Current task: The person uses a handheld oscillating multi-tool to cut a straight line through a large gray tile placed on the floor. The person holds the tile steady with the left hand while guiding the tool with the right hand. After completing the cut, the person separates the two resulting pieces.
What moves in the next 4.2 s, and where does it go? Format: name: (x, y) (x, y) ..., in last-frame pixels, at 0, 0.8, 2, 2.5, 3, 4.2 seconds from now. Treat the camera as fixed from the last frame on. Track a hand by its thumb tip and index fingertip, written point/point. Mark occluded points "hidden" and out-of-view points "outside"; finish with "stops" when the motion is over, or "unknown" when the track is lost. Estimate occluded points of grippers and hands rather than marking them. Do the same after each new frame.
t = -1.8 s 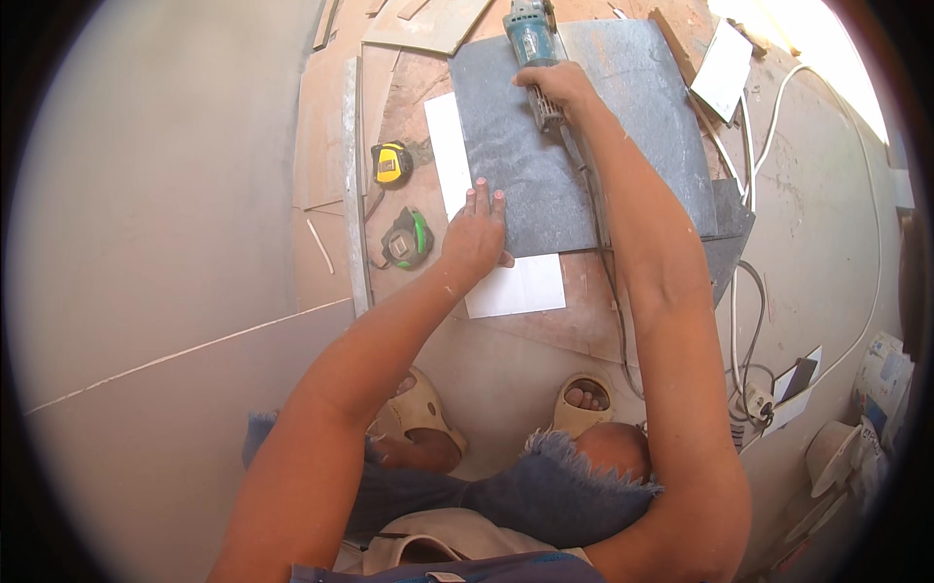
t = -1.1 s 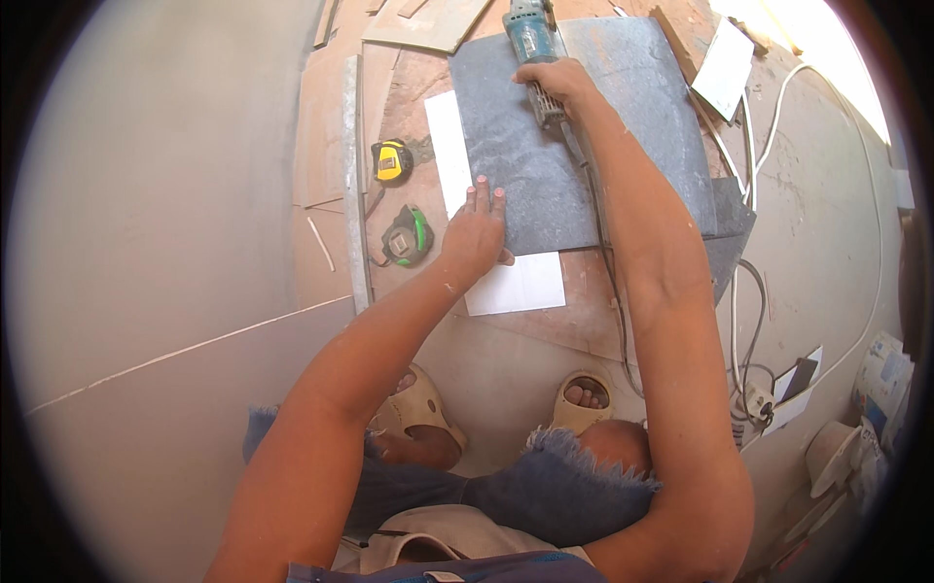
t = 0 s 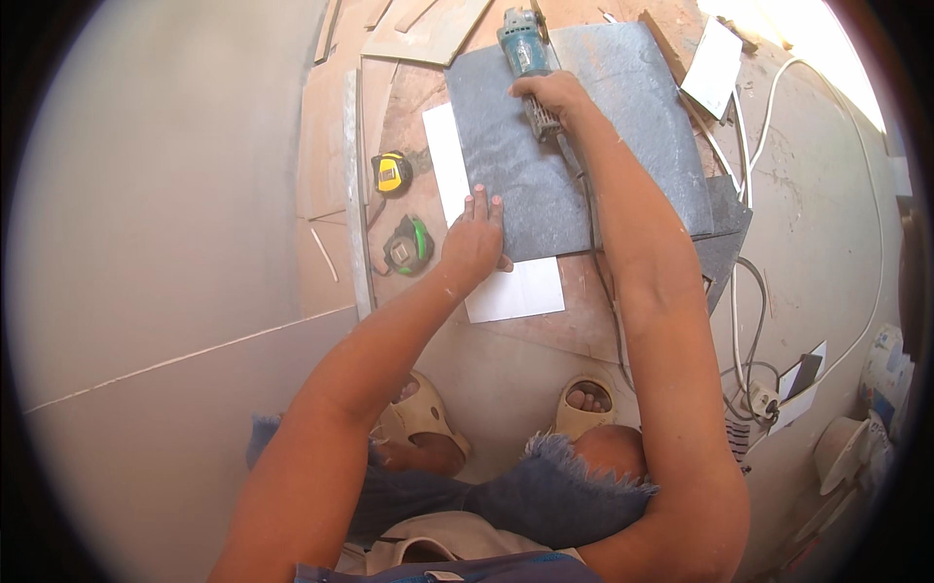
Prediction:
teal corded angle grinder: (527, 57) (531, 69) (527, 59) (532, 71) (531, 77) (536, 88)
right hand: (514, 91)/(525, 96) (520, 107)/(531, 112) (515, 95)/(526, 98) (519, 106)/(529, 109) (521, 113)/(533, 118) (524, 128)/(536, 129)

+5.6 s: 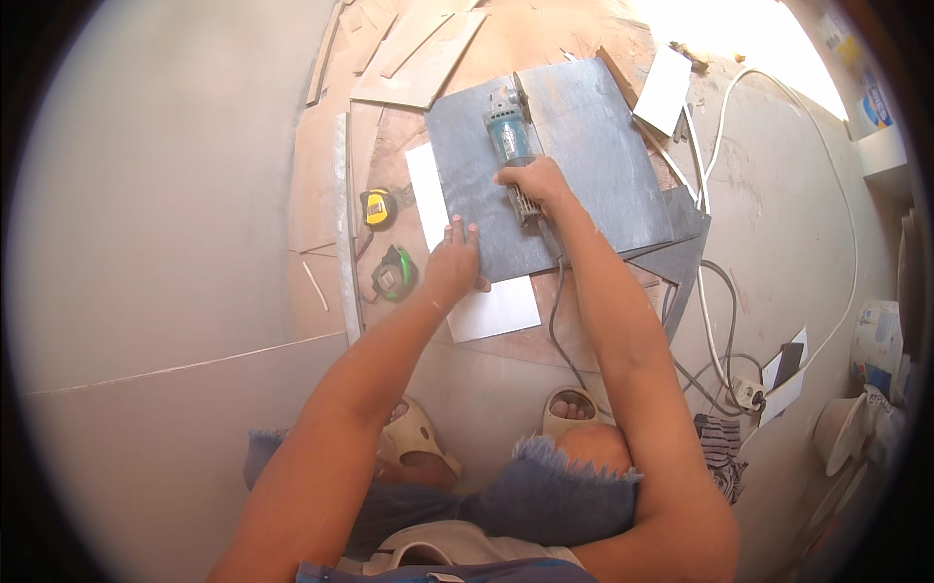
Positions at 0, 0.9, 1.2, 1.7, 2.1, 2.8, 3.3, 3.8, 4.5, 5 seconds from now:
teal corded angle grinder: (509, 141) (515, 150) (515, 153) (516, 160) (517, 162) (521, 170) (520, 175) (523, 181) (526, 189) (527, 196)
right hand: (501, 178)/(512, 178) (506, 189)/(517, 187) (507, 193)/(519, 190) (507, 202)/(522, 198) (511, 207)/(525, 200) (512, 213)/(525, 205) (514, 220)/(527, 210) (515, 225)/(532, 215) (518, 235)/(535, 221) (518, 243)/(540, 227)

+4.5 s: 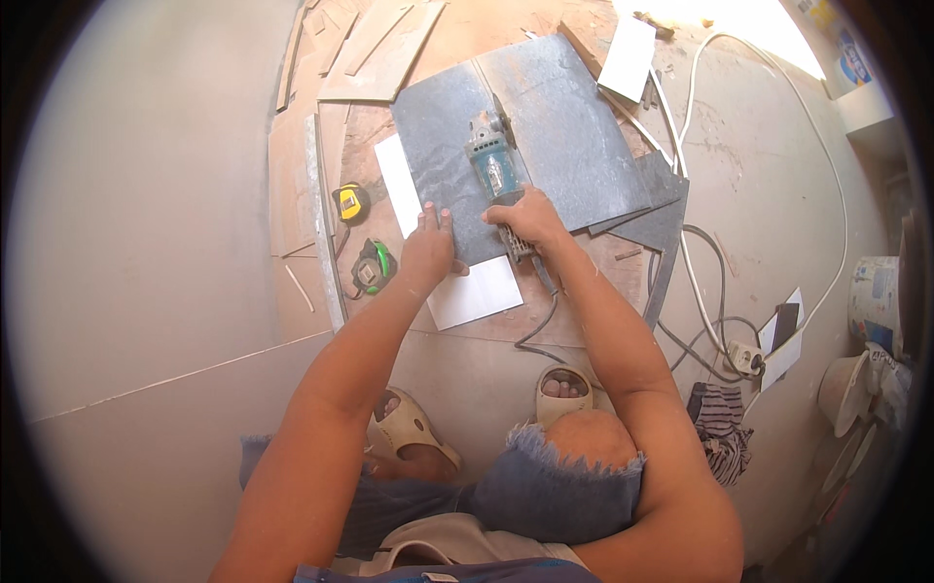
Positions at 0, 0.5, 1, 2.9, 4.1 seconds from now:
teal corded angle grinder: (495, 171) (497, 177) (500, 185) (514, 230) (524, 253)
right hand: (491, 216)/(508, 202) (491, 225)/(513, 207) (493, 233)/(518, 213) (505, 279)/(531, 253) (516, 301)/(533, 271)

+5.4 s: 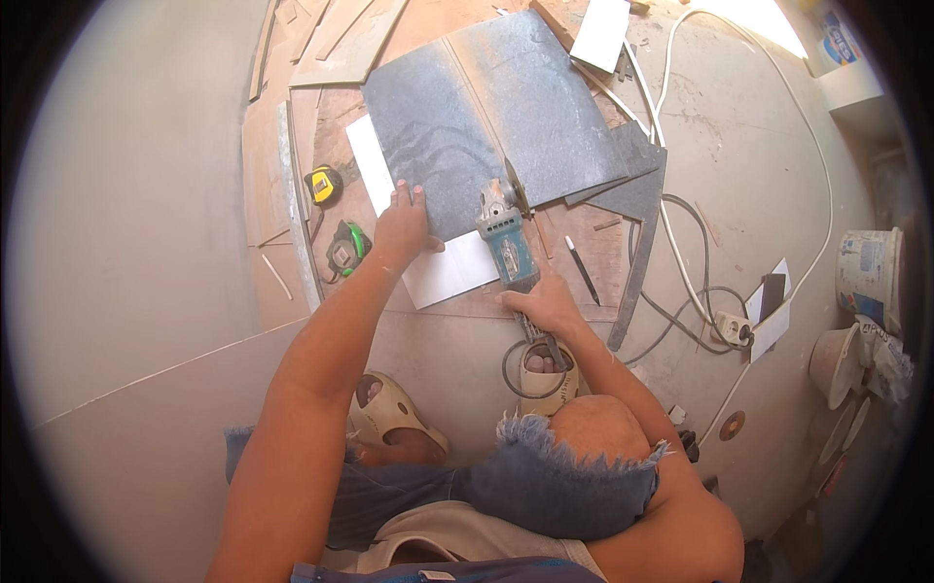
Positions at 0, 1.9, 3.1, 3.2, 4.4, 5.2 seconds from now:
teal corded angle grinder: (508, 246) (467, 145) (430, 64) (431, 65) (435, 68) (440, 76)
right hand: (502, 299)/(524, 271) (461, 187)/(475, 177) (424, 96)/(435, 99) (424, 96)/(436, 99) (428, 101)/(441, 103) (432, 111)/(445, 114)

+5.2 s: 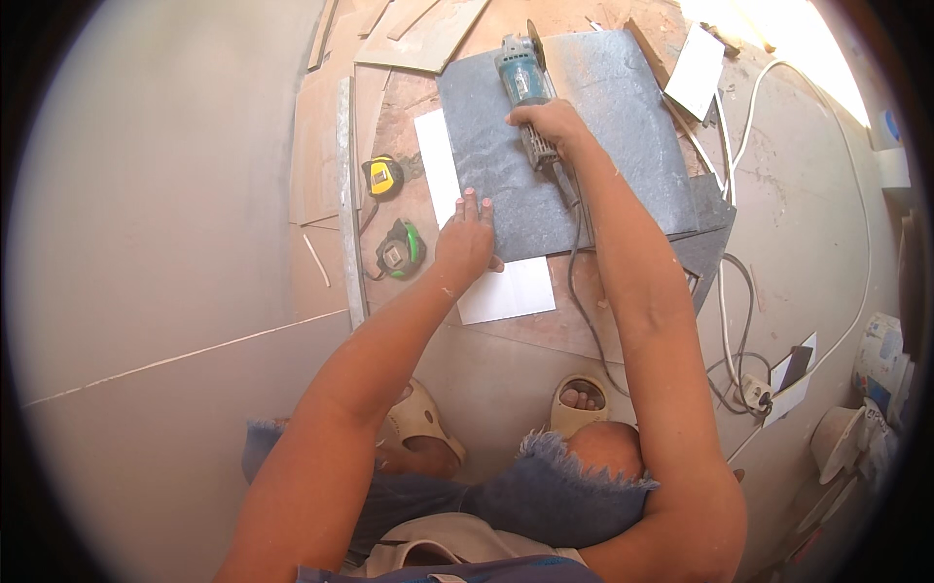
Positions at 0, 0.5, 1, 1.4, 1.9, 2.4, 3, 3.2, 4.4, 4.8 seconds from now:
teal corded angle grinder: (524, 83) (526, 89) (528, 97) (530, 101) (533, 112) (534, 117) (536, 126) (537, 131) (542, 148) (542, 153)
right hand: (512, 120)/(523, 123) (514, 129)/(525, 131) (516, 137)/(528, 139) (519, 144)/(529, 147) (520, 152)/(530, 154) (521, 157)/(531, 159) (525, 170)/(535, 171) (526, 175)/(536, 176) (531, 195)/(541, 194) (532, 200)/(543, 199)

